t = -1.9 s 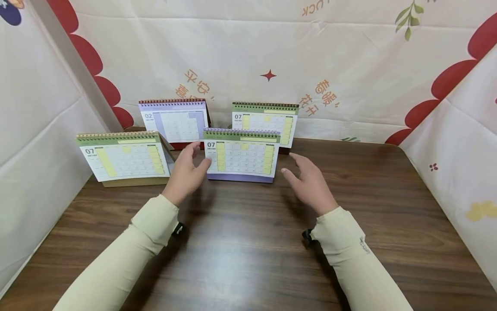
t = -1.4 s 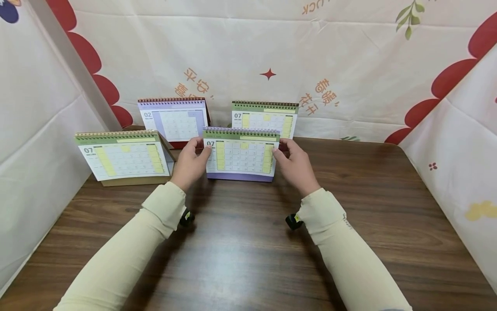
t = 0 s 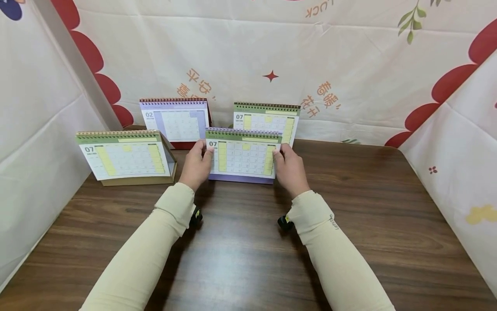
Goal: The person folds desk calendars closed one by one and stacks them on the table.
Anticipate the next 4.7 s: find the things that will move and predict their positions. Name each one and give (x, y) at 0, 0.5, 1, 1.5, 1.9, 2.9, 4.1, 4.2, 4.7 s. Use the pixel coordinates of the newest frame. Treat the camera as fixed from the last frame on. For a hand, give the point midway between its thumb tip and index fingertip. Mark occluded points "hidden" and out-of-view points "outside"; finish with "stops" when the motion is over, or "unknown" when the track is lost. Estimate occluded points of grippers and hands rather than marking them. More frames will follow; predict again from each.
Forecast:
left hand: (221, 146) (222, 145) (222, 145) (224, 144) (224, 144) (226, 145) (230, 145) stops
right hand: (282, 151) (283, 154) (285, 155) (284, 157) (284, 157) (285, 163) (283, 170) (283, 171) (281, 174)

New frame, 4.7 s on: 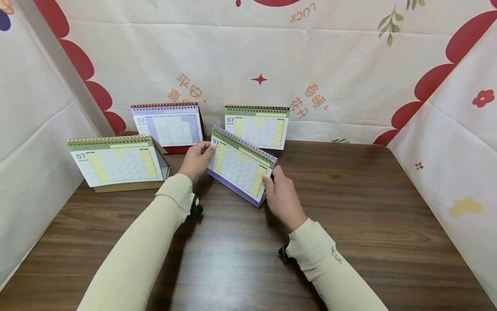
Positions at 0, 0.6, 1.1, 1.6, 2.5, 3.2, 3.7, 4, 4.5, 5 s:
right hand: (272, 174) (270, 175) (270, 175) (267, 176) (268, 182) (276, 182) (279, 183) (282, 175) (280, 164) (275, 166)

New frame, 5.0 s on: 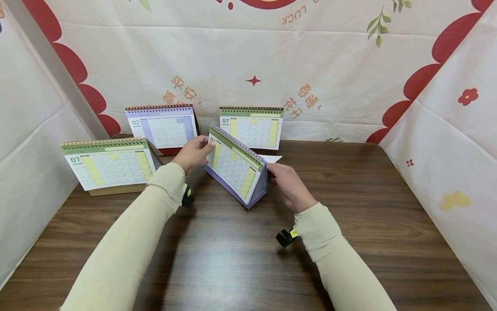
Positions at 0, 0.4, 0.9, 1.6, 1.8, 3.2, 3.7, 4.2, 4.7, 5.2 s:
right hand: (270, 165) (269, 165) (272, 159) (274, 155) (275, 153) (263, 158) (261, 165) stops

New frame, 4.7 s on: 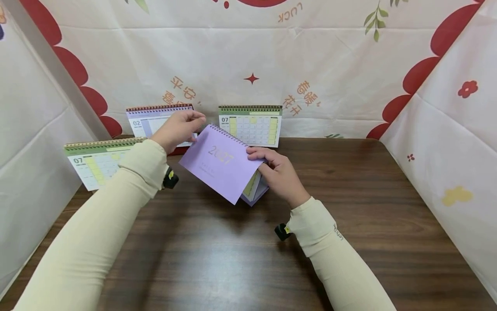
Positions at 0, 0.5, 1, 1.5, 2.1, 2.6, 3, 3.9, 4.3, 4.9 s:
purple desk calendar: (230, 164) (235, 165) (235, 166) (235, 164) (236, 164) (235, 164) (236, 163) (242, 154) (252, 158) (257, 161)
left hand: (214, 120) (231, 128) (230, 131) (229, 132) (229, 131) (229, 131) (219, 136) (220, 150) (226, 159) (229, 161)
right hand: (261, 162) (263, 162) (260, 161) (262, 153) (261, 158) (263, 160) (272, 172) (284, 162) (298, 160) (303, 163)

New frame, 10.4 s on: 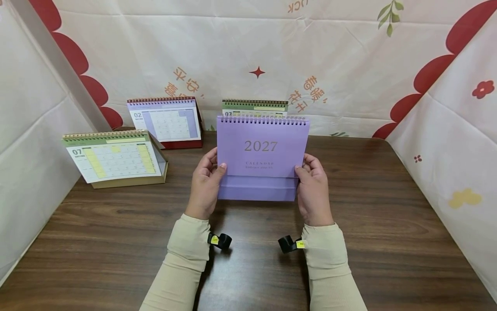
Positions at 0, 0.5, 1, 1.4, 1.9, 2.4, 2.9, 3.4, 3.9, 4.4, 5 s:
purple desk calendar: (261, 157) (261, 168) (260, 176) (256, 182) (258, 187) (257, 191) stops
left hand: (232, 156) (236, 164) (237, 170) (234, 174) (236, 179) (236, 180) (235, 179) (235, 178) (235, 178) (239, 172) (263, 189)
right hand: (305, 160) (304, 167) (302, 174) (299, 178) (298, 183) (295, 189) (294, 188) (296, 184) (296, 182) (293, 178) (273, 184)

